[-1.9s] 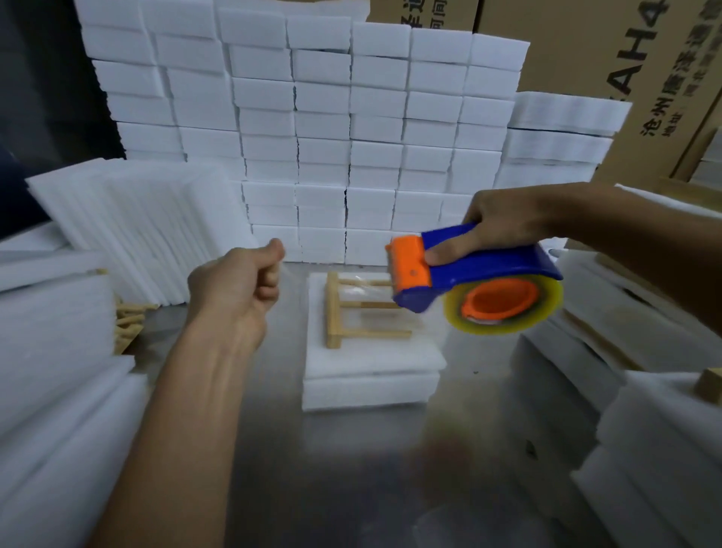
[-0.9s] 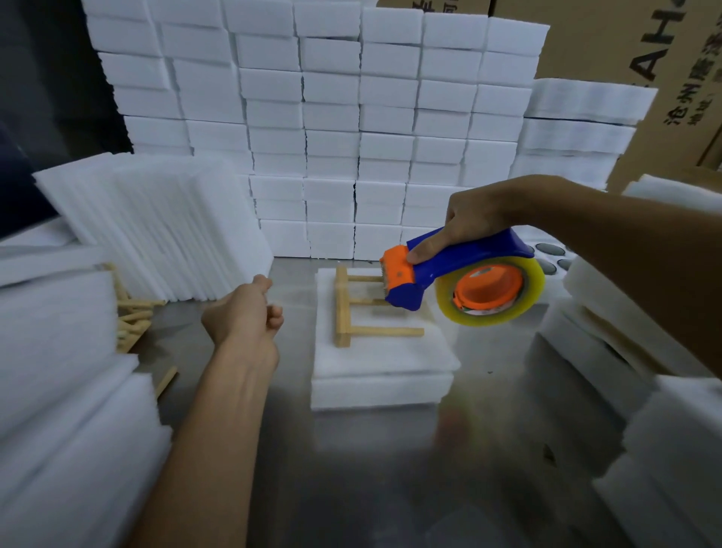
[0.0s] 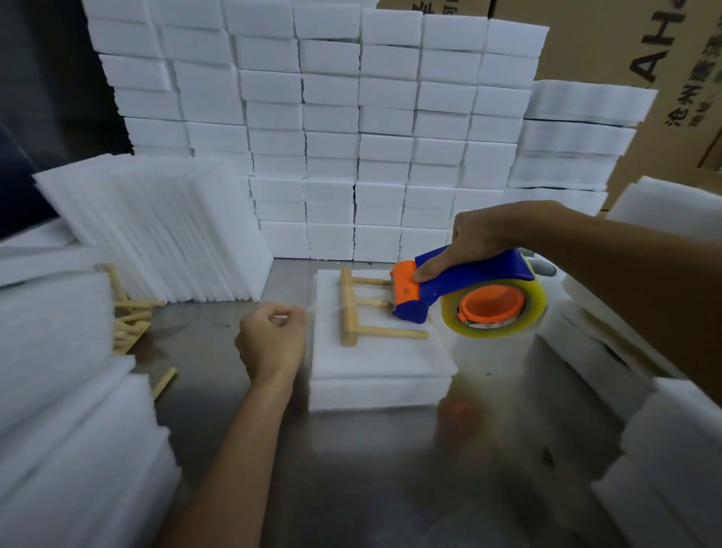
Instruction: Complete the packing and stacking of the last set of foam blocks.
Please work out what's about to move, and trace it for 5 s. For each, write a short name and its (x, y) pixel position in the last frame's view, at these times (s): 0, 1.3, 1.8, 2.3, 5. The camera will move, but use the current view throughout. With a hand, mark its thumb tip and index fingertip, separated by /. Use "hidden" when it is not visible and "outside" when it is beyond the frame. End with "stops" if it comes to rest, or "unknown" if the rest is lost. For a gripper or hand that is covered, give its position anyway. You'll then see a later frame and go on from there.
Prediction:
blue and orange tape dispenser: (468, 288) (471, 275) (474, 270) (477, 266) hidden
left hand: (296, 307)/(299, 315) (361, 312)/(364, 282) (351, 308)/(352, 274) (345, 309)/(351, 275) (351, 309)/(348, 279)

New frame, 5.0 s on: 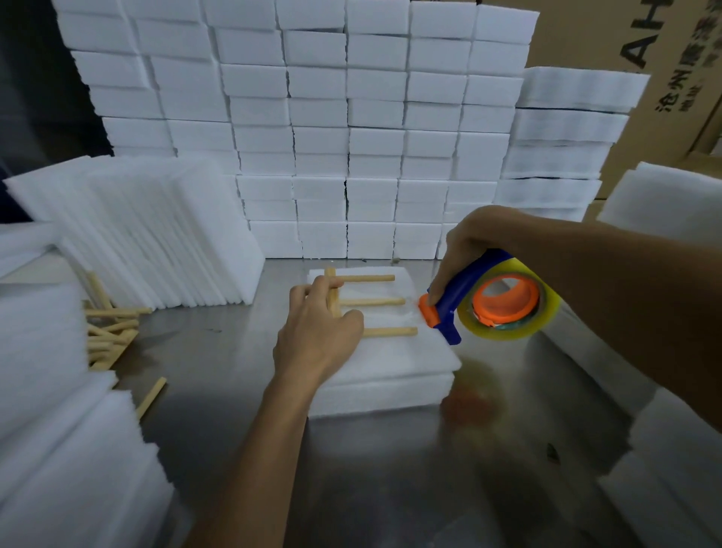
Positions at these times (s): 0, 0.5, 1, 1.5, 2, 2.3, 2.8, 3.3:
blue and orange tape dispenser: hidden (501, 288) (465, 310) (480, 305) stops
left hand: (346, 309)/(342, 278) (346, 307)/(341, 277) (345, 309)/(343, 278) (336, 278)/(313, 277) (309, 287)/(344, 303) (310, 308)/(343, 320) (326, 305)/(336, 301) (344, 299)/(333, 301)

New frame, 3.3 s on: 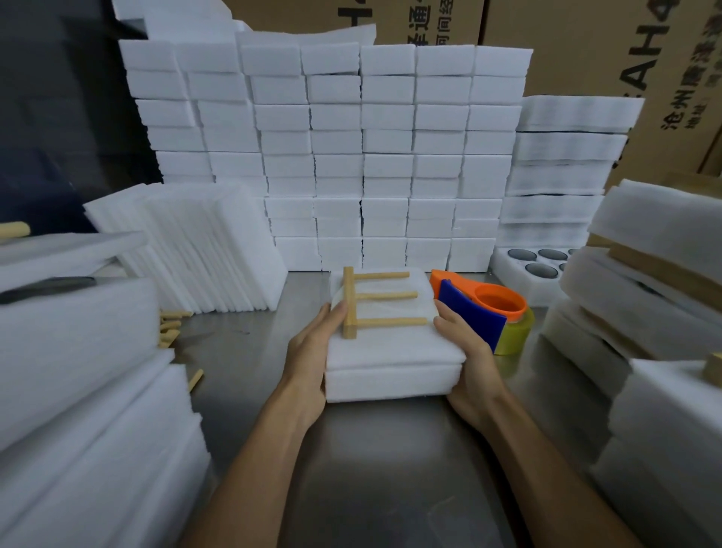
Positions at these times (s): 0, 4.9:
white foam package with cover: (391, 341) outside
wooden three-peg rack: (372, 298) outside
left hand: (355, 300)/(347, 306) (400, 326)/(406, 336)
right hand: (431, 324)/(418, 302) (441, 350)/(429, 348)

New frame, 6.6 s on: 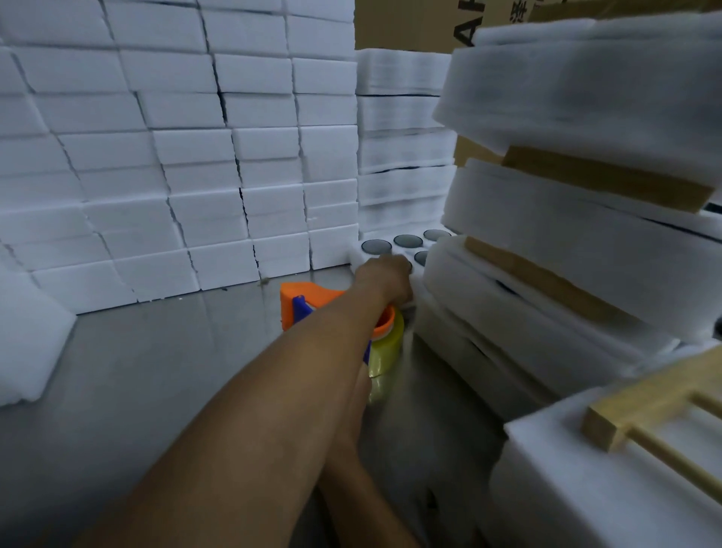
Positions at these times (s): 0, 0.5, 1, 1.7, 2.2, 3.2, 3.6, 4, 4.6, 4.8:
foam tray with six glass cups: (404, 254) (391, 239) (314, 233) (123, 421) (97, 528) outside stops
left hand: (405, 290)/(401, 279) (385, 257)/(381, 226) (306, 268)/(285, 261) (228, 438)/(194, 456) (145, 435)/(152, 461) (87, 442)/(75, 468) (34, 430)/(26, 415) (22, 378)/outside (8, 376)/outside (5, 382)/outside

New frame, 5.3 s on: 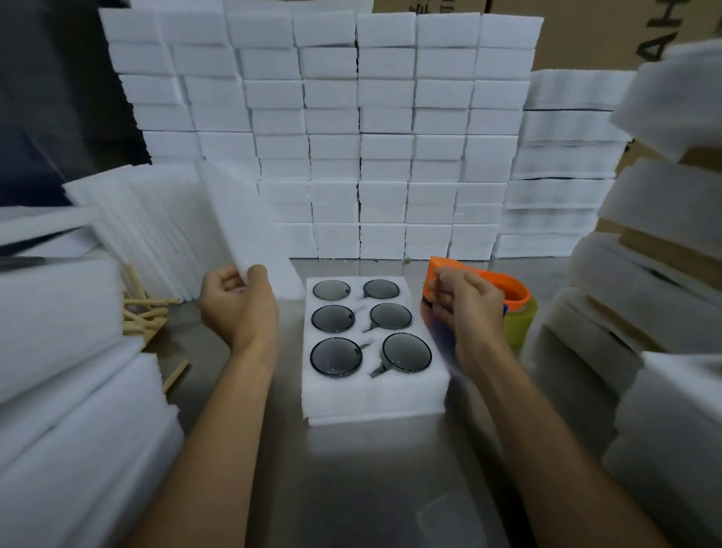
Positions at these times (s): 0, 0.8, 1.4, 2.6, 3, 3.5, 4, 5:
thin white foam sheet: (250, 232) (357, 237) (365, 299) (364, 323) stops
left hand: (250, 270)/(243, 269) (329, 246)/(326, 251) (334, 298)/(314, 284) (338, 330)/(306, 323) (353, 309)/(314, 283) (352, 305)/(335, 290) (267, 341)/(233, 326) (280, 326)/(294, 306)
right hand: (440, 276)/(431, 275) (391, 265)/(403, 253) (398, 283)/(416, 267) (395, 313)/(411, 301) (389, 308)/(388, 286) (380, 304)/(394, 278) (385, 313)/(395, 280) (386, 311)/(395, 281)

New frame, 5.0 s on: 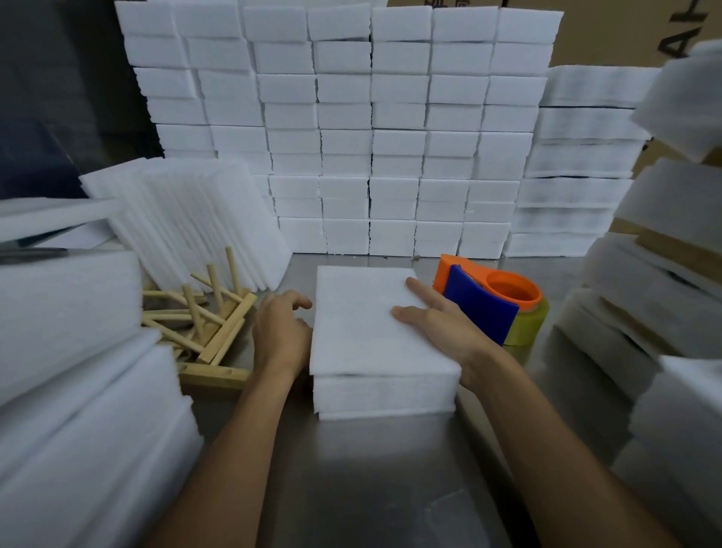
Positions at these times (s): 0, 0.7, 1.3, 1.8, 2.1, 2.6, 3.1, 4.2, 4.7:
wooden three-peg rack: hidden (244, 290) (262, 249) (321, 262) (345, 281) (368, 294) (359, 304) (363, 305) (367, 305)
left hand: (290, 320)/(304, 301) (226, 298)/(225, 299) (258, 253)/(257, 236) (290, 191)/(272, 162) (326, 214)/(328, 198) (349, 276)/(327, 236) (294, 286)/(306, 291) (347, 275)/(346, 264) (370, 301)/(342, 262)
right hand: (396, 307)/(405, 278) (396, 306)/(405, 277) (395, 304)/(405, 275) (387, 308)/(386, 288) (422, 236)/(392, 291) (386, 303)/(391, 318) (378, 319)/(380, 326) (375, 319)/(390, 330) (451, 264)/(467, 253)

